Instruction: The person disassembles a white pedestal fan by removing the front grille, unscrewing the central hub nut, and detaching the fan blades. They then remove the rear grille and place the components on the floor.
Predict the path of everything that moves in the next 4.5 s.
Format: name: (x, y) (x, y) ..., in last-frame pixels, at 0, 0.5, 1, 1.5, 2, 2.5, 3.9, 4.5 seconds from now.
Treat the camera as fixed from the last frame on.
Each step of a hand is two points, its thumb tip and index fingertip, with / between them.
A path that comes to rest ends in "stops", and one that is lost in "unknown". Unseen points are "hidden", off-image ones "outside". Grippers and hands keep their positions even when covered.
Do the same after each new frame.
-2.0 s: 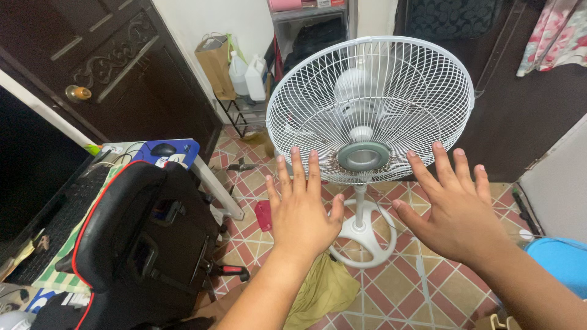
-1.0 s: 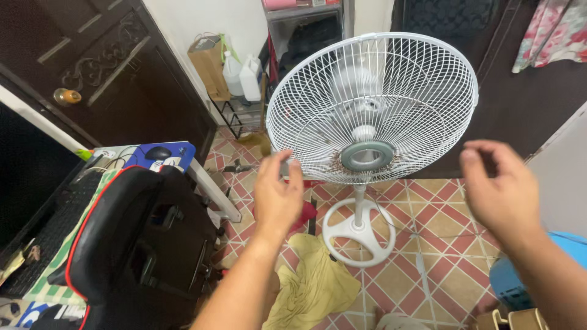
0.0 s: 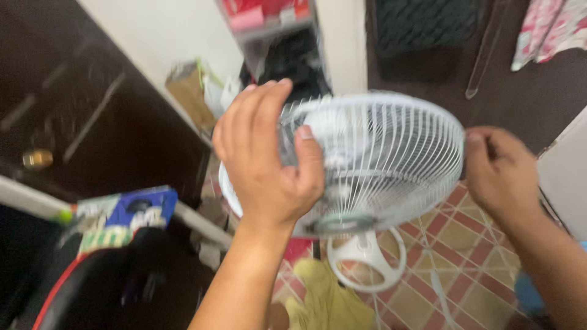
white wire front fan grille: (341, 174) (366, 171) (383, 152) (376, 154) (375, 154) (348, 162) (228, 174) (224, 173)
white pedestal fan: (338, 170) (357, 163) (361, 154) (350, 157) (358, 153) (344, 148) (269, 161) (271, 161)
left hand: (301, 134)/(282, 89) (417, 114)/(412, 64) (421, 94)/(407, 96) (419, 95)/(405, 99) (414, 92)/(401, 94) (226, 92)/(235, 87) (233, 167)/(238, 176) (250, 203)/(241, 185)
right hand: (475, 138)/(471, 139) (462, 143)/(448, 145) (447, 127)/(431, 137) (456, 126)/(441, 140) (505, 94)/(495, 116) (525, 89)/(510, 110) (217, 134)/(233, 116) (217, 140)/(234, 120)

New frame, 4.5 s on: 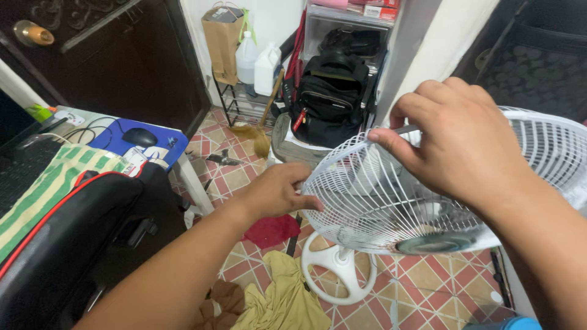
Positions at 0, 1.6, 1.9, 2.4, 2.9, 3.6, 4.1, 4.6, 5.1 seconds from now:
white wire front fan grille: (440, 194) (450, 193) (426, 189) (418, 163) (404, 157) (409, 160) (415, 170) (424, 194) outside
white pedestal fan: (417, 188) (432, 176) (425, 175) (417, 148) (410, 141) (426, 139) (428, 156) (426, 179) (426, 179)
left hand: (323, 211)/(309, 186) (296, 188)/(308, 180) (307, 192)/(322, 184) (319, 187)/(334, 188) (326, 183)/(345, 186) (323, 183)/(336, 187) (307, 187)/(327, 188) (309, 202)/(333, 205) (286, 260)/(314, 258)

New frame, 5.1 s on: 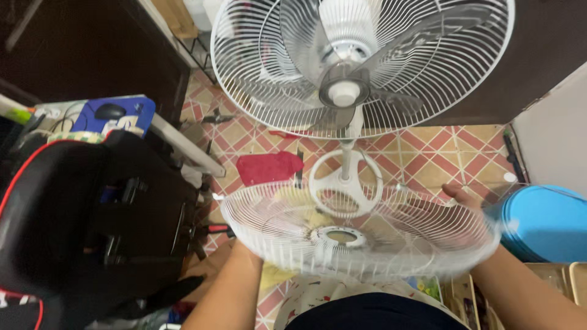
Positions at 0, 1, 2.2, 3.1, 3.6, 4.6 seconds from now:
white wire front fan grille: (358, 231) (312, 263) (311, 264) (310, 257) (310, 254) (315, 257)
left hand: (256, 181)/(286, 173) (218, 230)/(241, 239) (240, 258)/(248, 254) (270, 269)/(269, 269) (281, 266)/(272, 267) (287, 265)/(273, 270)
right hand: (440, 182)/(402, 184) (410, 223)/(400, 213) (405, 244)/(402, 239) (358, 227)/(359, 225) (354, 231)/(357, 227) (351, 238)/(360, 236)

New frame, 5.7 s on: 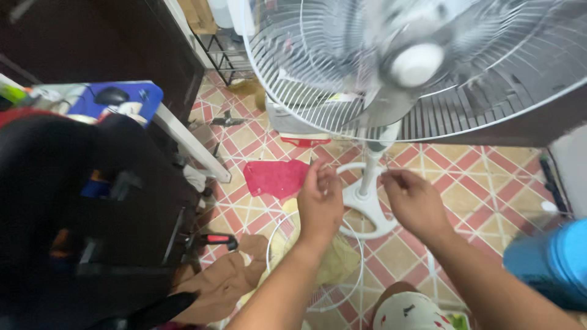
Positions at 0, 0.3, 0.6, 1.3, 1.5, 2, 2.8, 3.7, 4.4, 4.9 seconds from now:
white pedestal fan: (404, 55) (404, 55) (404, 55) (404, 55) (404, 55) (444, 10) (437, 12) (435, 11) (440, 15) (440, 18)
white hub nut: (416, 64) (416, 64) (416, 64) (448, 40) (447, 44) (445, 43) (445, 41) (449, 41) stops
translucent gray fan blades: (415, 50) (415, 50) (415, 50) (448, 25) (448, 29) (443, 33) (439, 34) (444, 30) (447, 31) (445, 38)
left hand: (339, 178)/(328, 159) (374, 114)/(361, 90) (409, 48)/(398, 8) (443, 12)/outside (447, 5)/outside (447, 3)/(411, 8) (436, 13)/(413, 10) (445, 11)/(418, 20) (455, 16)/(420, 24) (448, 16)/(416, 17)
right hand: (389, 181)/(387, 176) (447, 107)/(425, 110) (480, 54)/(444, 78) (480, 13)/(449, 42) (480, 16)/(447, 46) (479, 6)/(443, 39) (455, 18)/(440, 58) (480, 4)/(441, 39) (497, 23)/(453, 58) (500, 6)/(457, 46)

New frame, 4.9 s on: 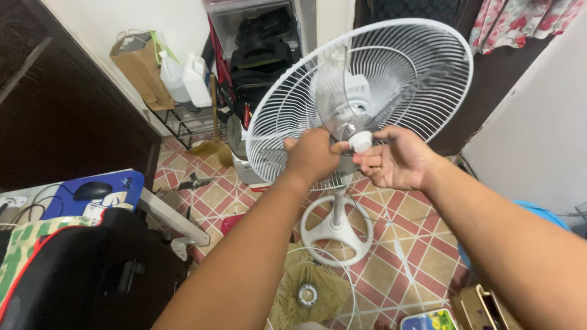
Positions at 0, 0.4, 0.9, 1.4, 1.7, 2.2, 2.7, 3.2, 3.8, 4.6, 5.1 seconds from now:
white pedestal fan: (355, 110) (354, 104) (361, 112) (359, 119) (354, 119) (354, 118) (358, 121) (358, 121) (348, 125) (346, 117) (354, 118)
white hub nut: (360, 141) (362, 141) (350, 150) (355, 159) (353, 159) (362, 157) (366, 159) (375, 159) (370, 154) (364, 148) (369, 149)
translucent gray fan blades: (359, 129) (359, 125) (351, 136) (353, 143) (352, 144) (355, 142) (359, 144) (363, 144) (367, 131) (358, 135) (366, 137)
left hand: (349, 145)/(334, 140) (347, 147)/(340, 134) (334, 150)/(339, 134) (334, 158)/(331, 151) (335, 158)/(329, 162) (338, 161)/(337, 162) (346, 159)/(342, 146) (360, 159)/(349, 150) (367, 150)/(350, 141) (350, 143)/(343, 145) (358, 141)/(342, 146)
right hand: (376, 135)/(359, 155) (370, 134)/(340, 153) (347, 157)/(342, 164) (339, 179)/(340, 183) (369, 153)/(342, 166) (370, 151)/(354, 169) (377, 150)/(354, 168) (380, 152)/(362, 173) (381, 139)/(389, 148) (378, 150)/(366, 164) (383, 150)/(371, 164)

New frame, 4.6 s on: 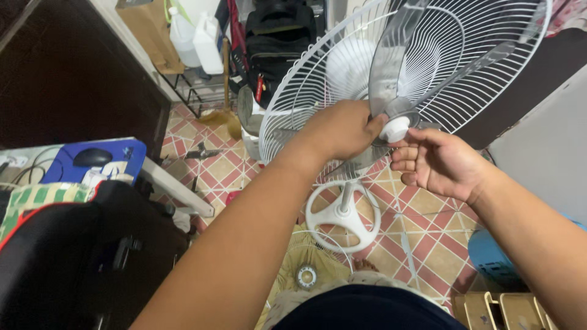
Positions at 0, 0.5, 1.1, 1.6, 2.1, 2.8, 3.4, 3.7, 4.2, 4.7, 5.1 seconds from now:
white pedestal fan: (381, 92) (390, 94) (393, 99) (390, 96) (374, 97) (384, 92) (394, 88) stops
translucent gray fan blades: (394, 113) (403, 116) (405, 120) (402, 119) (399, 109) (392, 112) (396, 113) stops
left hand: (385, 121)/(374, 123) (394, 120)/(372, 125) (396, 125)/(375, 131) (395, 130)/(375, 140) (397, 121)/(385, 117) (385, 120)/(371, 126) (381, 121)/(371, 129) (381, 121)/(374, 123) stops
right hand: (411, 131)/(396, 146) (417, 133)/(401, 147) (397, 136)/(412, 144) (418, 126)/(390, 144) (394, 119)/(409, 130) (397, 139)/(415, 120) (404, 133)/(400, 144) (402, 141)/(414, 126) (398, 137)/(404, 139) (396, 148)/(414, 126) (397, 135)/(406, 136)

